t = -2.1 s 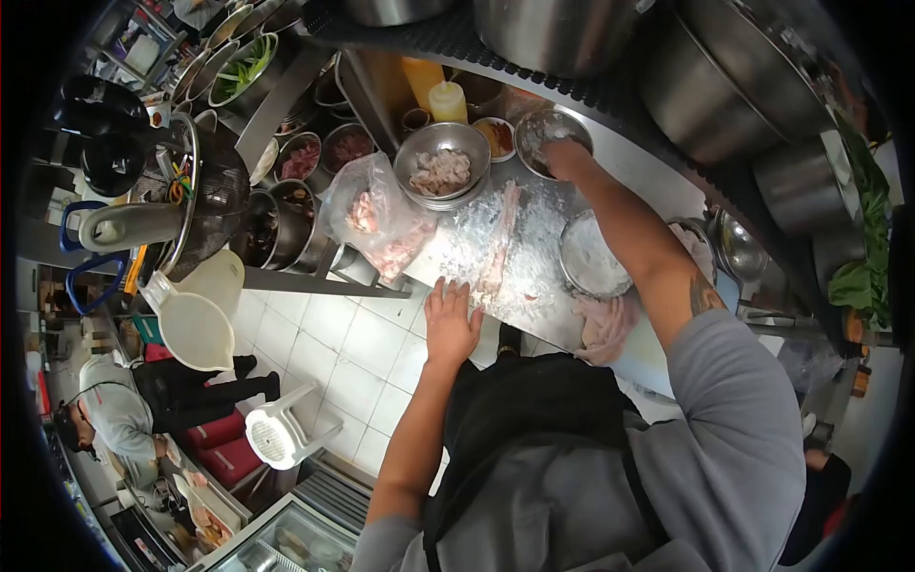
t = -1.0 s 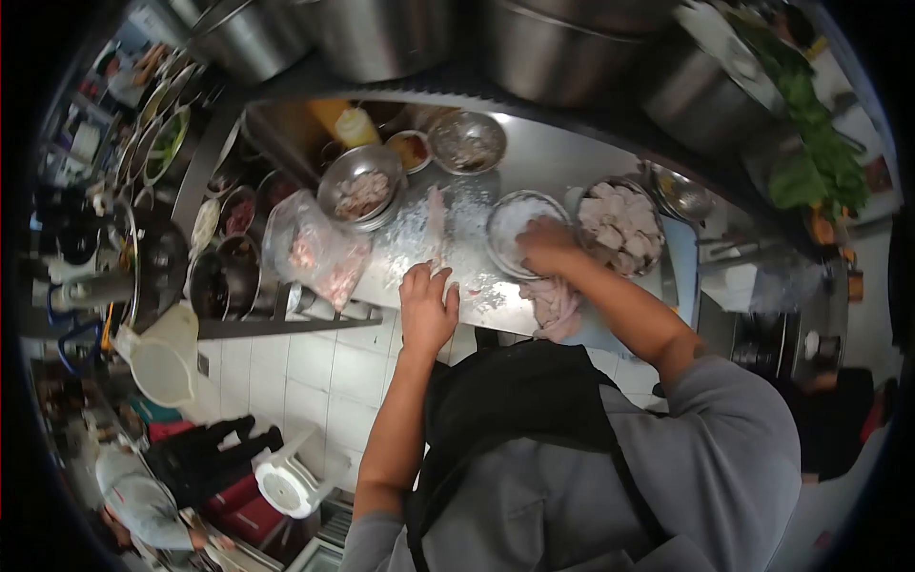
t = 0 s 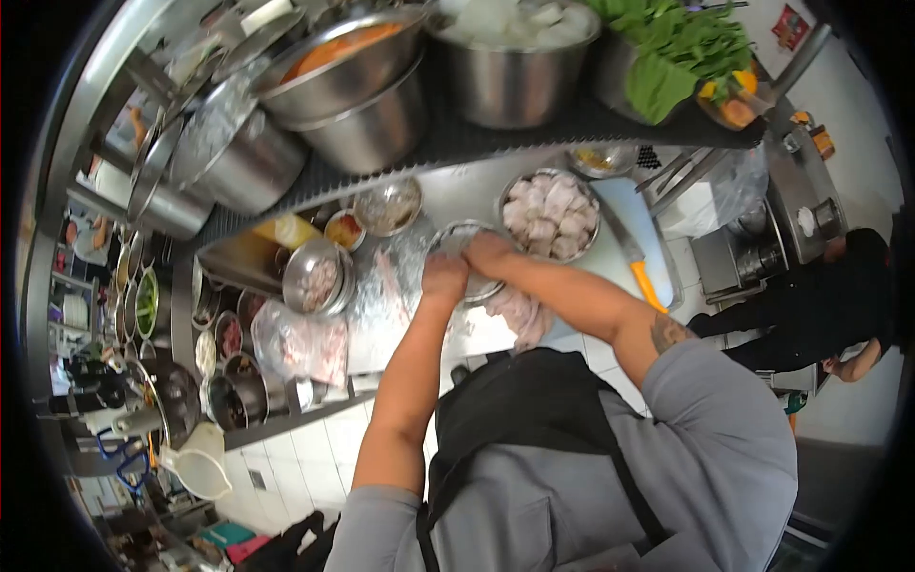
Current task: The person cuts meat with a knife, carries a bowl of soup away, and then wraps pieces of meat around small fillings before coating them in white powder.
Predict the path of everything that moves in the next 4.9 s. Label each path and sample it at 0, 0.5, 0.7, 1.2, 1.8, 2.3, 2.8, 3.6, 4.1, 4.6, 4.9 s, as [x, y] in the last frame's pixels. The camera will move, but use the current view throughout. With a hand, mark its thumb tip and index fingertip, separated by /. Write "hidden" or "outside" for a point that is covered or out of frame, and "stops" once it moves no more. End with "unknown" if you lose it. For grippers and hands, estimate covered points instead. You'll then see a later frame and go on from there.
thin strip of raw meat: [390, 283] [390, 283] [390, 283] [390, 302] [388, 305] [391, 296] [390, 295] [389, 290] [392, 307] [390, 303] [395, 312]
small piece of filling: hidden [427, 271] [399, 311] [404, 341] [398, 341] hidden hidden hidden hidden hidden hidden
left hand: [459, 271]/[457, 270] [400, 288]/[405, 278] [389, 311]/[394, 302] [397, 341]/[395, 329] [399, 345]/[395, 332] [399, 329]/[397, 320] [399, 328]/[399, 319] [396, 325]/[390, 309] [402, 335]/[397, 323] [398, 332]/[392, 315] [398, 332]/[392, 313]
right hand: [476, 261]/[475, 260] [431, 271]/[422, 266] [400, 314]/[395, 300] [420, 345]/[417, 340] [404, 331]/[402, 324] [413, 346]/[410, 341] [403, 314]/[402, 309] [405, 319]/[400, 309] [410, 343]/[397, 327] [406, 326]/[396, 307] [405, 329]/[400, 314]

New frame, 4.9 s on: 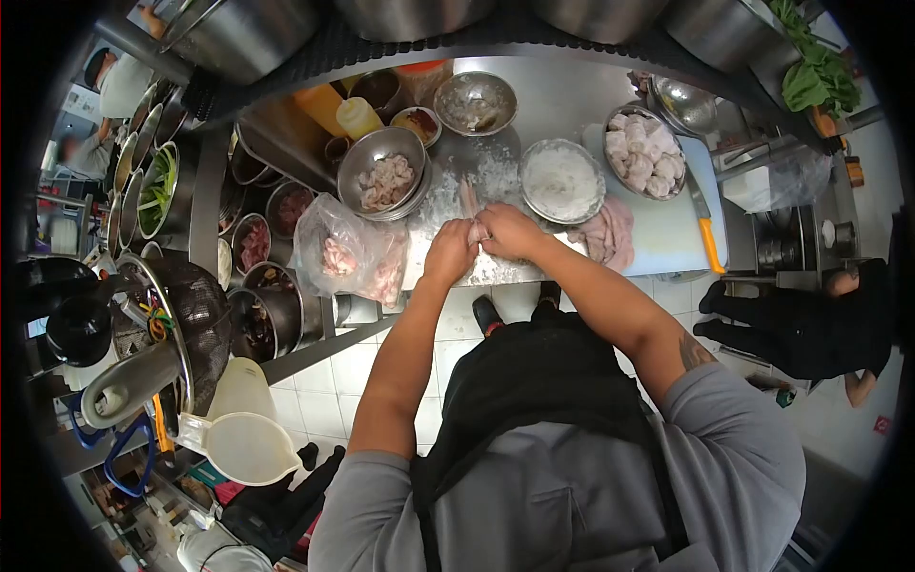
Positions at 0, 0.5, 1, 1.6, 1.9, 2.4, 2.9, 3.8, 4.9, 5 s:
thin strip of raw meat: [473, 223] [476, 224] [478, 214] [512, 191] [478, 224] [485, 238] [480, 219] [487, 204] [543, 180] [541, 183]
left hand: [475, 245]/[471, 223] [481, 241]/[476, 218] [547, 195]/[543, 187] [507, 191]/[503, 186] [471, 225]/[469, 211] [481, 250]/[476, 228] [481, 238]/[479, 207] [475, 215]/[483, 197] [469, 229]/[473, 223] [467, 246]/[471, 240]
right hand: [488, 242]/[482, 225] [491, 230]/[487, 215] [582, 197]/[581, 191] [520, 191]/[517, 186] [488, 223]/[484, 213] [495, 246]/[488, 225] [484, 221]/[483, 201] [500, 208]/[492, 193] [556, 193]/[547, 172] [558, 201]/[546, 181]

